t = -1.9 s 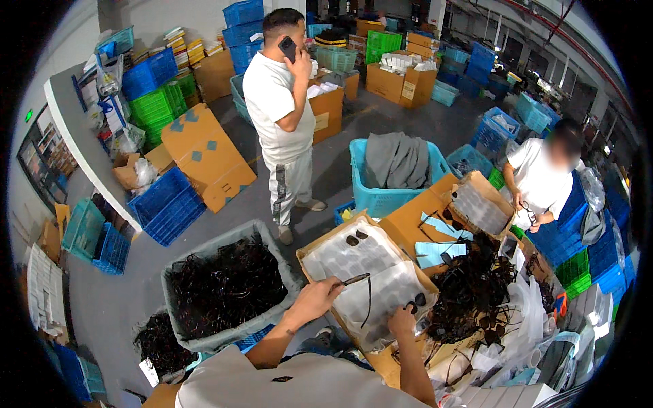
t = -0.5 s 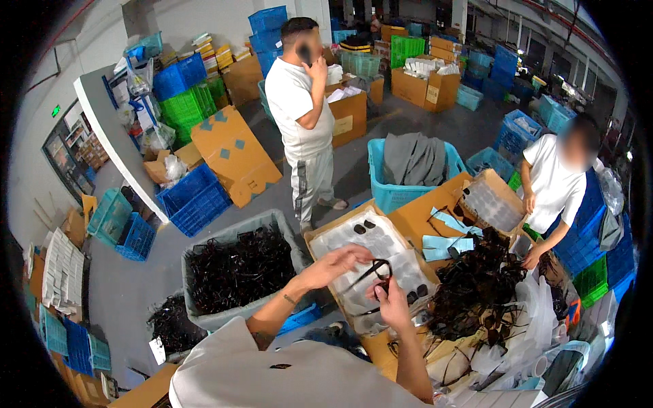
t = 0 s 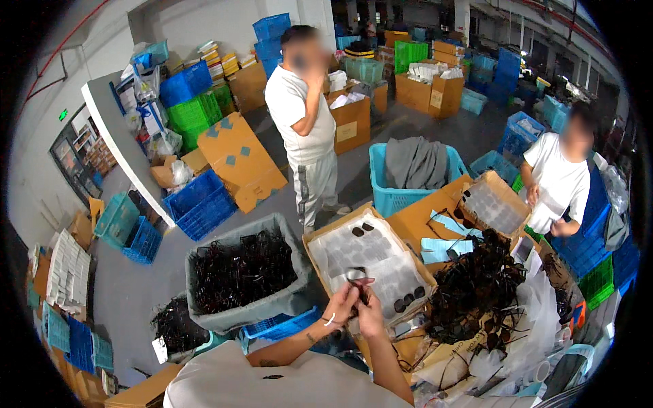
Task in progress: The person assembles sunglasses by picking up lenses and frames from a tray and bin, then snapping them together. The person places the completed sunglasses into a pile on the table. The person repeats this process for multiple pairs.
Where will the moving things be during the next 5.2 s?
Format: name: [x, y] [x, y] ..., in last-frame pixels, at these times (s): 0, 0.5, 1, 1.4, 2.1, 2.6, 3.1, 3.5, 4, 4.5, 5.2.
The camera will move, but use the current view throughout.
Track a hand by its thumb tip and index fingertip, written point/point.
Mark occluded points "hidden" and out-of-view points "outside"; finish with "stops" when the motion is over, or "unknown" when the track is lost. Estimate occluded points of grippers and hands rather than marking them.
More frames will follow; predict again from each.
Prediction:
dark sunglasses frame: [358, 283] [308, 266] [258, 270] [275, 245] [391, 316] [414, 347] [403, 353] hidden hidden hidden hidden
dark sunglasses frame: hidden hidden hidden hidden hidden hidden hidden hidden [511, 303] [403, 288] [334, 265]
dark tinted lens: hidden [369, 293] [355, 240] [347, 236] stops
left hand: [357, 288]/[364, 281] [304, 258]/[312, 258] [258, 260]/[267, 266] [268, 231]/[274, 240] [400, 322]/[405, 314] [397, 358]/[422, 345] [382, 362]/[406, 357] [383, 358]/[398, 353] [390, 368]/[409, 352] [398, 286]/[411, 283] [338, 263]/[349, 265]
right hand: [354, 296]/[354, 288] [367, 291]/[363, 290] [357, 240]/[359, 241] [346, 236]/[352, 236] [374, 332]/[386, 323] [385, 352]/[395, 349] [377, 373]/[384, 366] [492, 299]/[506, 291] [507, 304]/[520, 293] [406, 302]/[403, 298] [350, 289]/[360, 287]

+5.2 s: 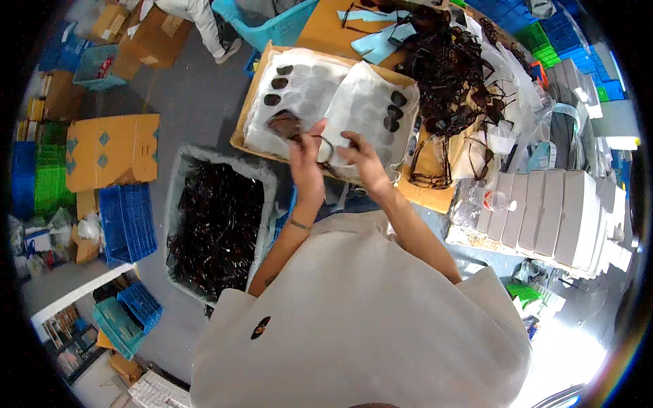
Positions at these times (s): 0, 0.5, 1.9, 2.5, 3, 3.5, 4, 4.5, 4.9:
dark sunglasses frame: [303, 143] [260, 133] [294, 153] [211, 198] [216, 246] [219, 235] [286, 148] [420, 172] [425, 181]
dark tinted lens: [352, 145] [391, 127] [387, 138] stops
dark tinted lens: hidden hidden hidden [295, 104] [275, 110] [271, 112] stops
left hand: [307, 136]/[318, 128] [257, 131]/[266, 128] [295, 162]/[296, 152] [194, 199]/[199, 191] [208, 247]/[213, 239] [213, 234]/[216, 224] [297, 144]/[294, 134] [426, 197]/[444, 168] [417, 192]/[432, 171]
right hand: [340, 150]/[343, 139] [387, 145]/[389, 135] [296, 165]/[286, 156] [288, 112]/[292, 100] [272, 116]/[273, 101] [274, 119]/[268, 111] [340, 195]/[342, 169] [424, 180]/[422, 179] [467, 127]/[470, 125]

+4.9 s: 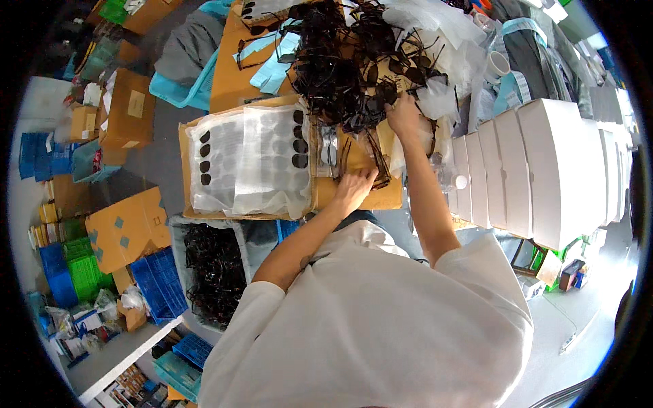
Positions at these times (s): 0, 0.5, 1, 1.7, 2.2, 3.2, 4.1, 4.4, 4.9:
dark sunglasses frame: hidden [413, 46] outside [269, 183] [261, 202] [210, 267] [214, 244] [241, 215] [232, 188]
dark tinted lens: hidden hidden hidden hidden hidden [226, 186] [208, 192] stops
left hand: [366, 193]/[373, 166] [373, 160]/[363, 136] [351, 162]/[360, 158] [263, 186]/[262, 181] [258, 209]/[261, 196] [203, 268]/[207, 261] [212, 249]/[214, 246] [240, 221]/[240, 207] [228, 185]/[242, 180]
right hand: [392, 103]/[396, 99] [399, 44]/[407, 49] outside [272, 185]/[258, 163] [266, 212]/[259, 199] [231, 186]/[231, 180] [210, 227]/[201, 221] [246, 227]/[240, 223] [270, 184]/[276, 173]

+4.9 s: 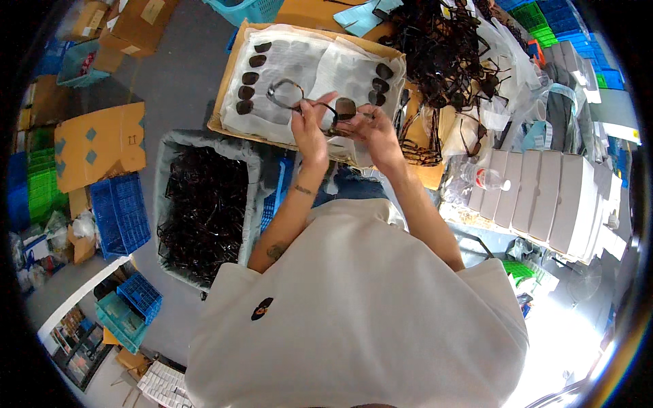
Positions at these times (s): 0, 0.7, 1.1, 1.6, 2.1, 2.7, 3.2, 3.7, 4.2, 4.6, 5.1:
dark sunglasses frame: [306, 107] [323, 110] [312, 110] [317, 105] [306, 101] [416, 149] [423, 156] hidden hidden hidden hidden
dark sunglasses frame: hidden hidden hidden hidden hidden hidden [475, 89] [475, 127] [388, 115] [394, 146] [270, 130]
dark tinted lens: [346, 108] [361, 115] [363, 111] [359, 118] [367, 130] stops
left hand: [306, 102]/[321, 104] [325, 109]/[323, 117] [315, 106]/[320, 118] [334, 106]/[332, 111] [291, 90]/[311, 100] [421, 159]/[421, 138] [429, 165]/[428, 137] [460, 115]/[463, 120] [402, 95]/[410, 114] [402, 145]/[408, 128] [267, 131]/[274, 122]
right hand: [354, 121]/[358, 112] [366, 117]/[364, 103] [368, 111]/[363, 108] [366, 119]/[365, 112] [376, 119]/[376, 113] [494, 117]/[496, 112] [473, 86]/[476, 87] [486, 123]/[486, 115] [393, 154]/[391, 122] [384, 151]/[379, 135] [351, 114]/[346, 103]

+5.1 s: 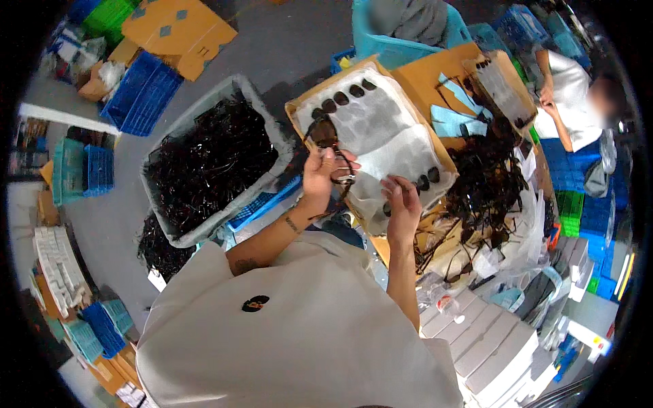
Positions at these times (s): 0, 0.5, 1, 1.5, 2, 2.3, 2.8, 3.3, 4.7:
dark sunglasses frame: [333, 151] [262, 169] [330, 153] [379, 209] [356, 157] [298, 134] [306, 151] [436, 174] hidden
dark tinted lens: [392, 187] [311, 129] stops
dark tinted lens: hidden hidden hidden hidden [396, 190] [396, 201] [379, 212] stops
left hand: [331, 150]/[339, 148] [257, 164]/[265, 159] [316, 157]/[313, 152] [379, 211]/[391, 204] [353, 159]/[363, 152] [287, 128]/[311, 122] [293, 141]/[322, 152] [428, 189]/[431, 186] [448, 200]/[459, 220]
right hand: [394, 187]/[395, 177] [321, 127]/[322, 123] [334, 162]/[336, 139] [371, 215]/[374, 205] [391, 194]/[388, 182] [392, 204]/[402, 209] [385, 217]/[388, 213] [423, 229]/[424, 224] [431, 250]/[438, 242]

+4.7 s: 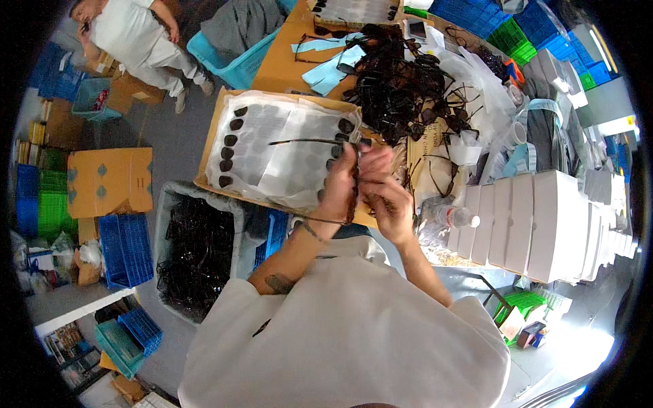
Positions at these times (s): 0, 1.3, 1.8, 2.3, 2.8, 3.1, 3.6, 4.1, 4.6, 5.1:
tortoiseshell sunglasses frame: [355, 182] [291, 165] [289, 167] [270, 159] [286, 164] [263, 158] [206, 210] [326, 166] [395, 187] [391, 197]
left hand: [342, 143]/[374, 147] [288, 166]/[291, 177] [285, 166]/[290, 177] [269, 160]/[272, 170] [290, 164]/[299, 152] [246, 154]/[260, 145] [189, 203]/[204, 190] [337, 179]/[335, 168] [393, 202]/[407, 175] [390, 175]/[398, 168]
right hand: [371, 194]/[368, 183] [315, 130]/[319, 120] [331, 122]/[335, 119] [322, 127]/[321, 115] [293, 172]/[285, 162] [272, 164]/[270, 155] [260, 109]/[263, 103] [331, 190]/[335, 167] [403, 187]/[402, 173] [439, 177]/[445, 183]

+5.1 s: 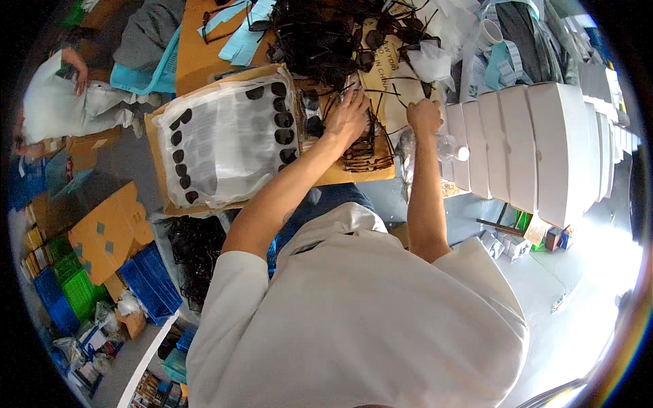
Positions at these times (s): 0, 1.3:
dark sunglasses frame: [423, 100] [271, 194]
left hand: [353, 119]/[360, 108] [251, 153]/[250, 141]
right hand: [411, 103]/[421, 107] [294, 185]/[279, 168]

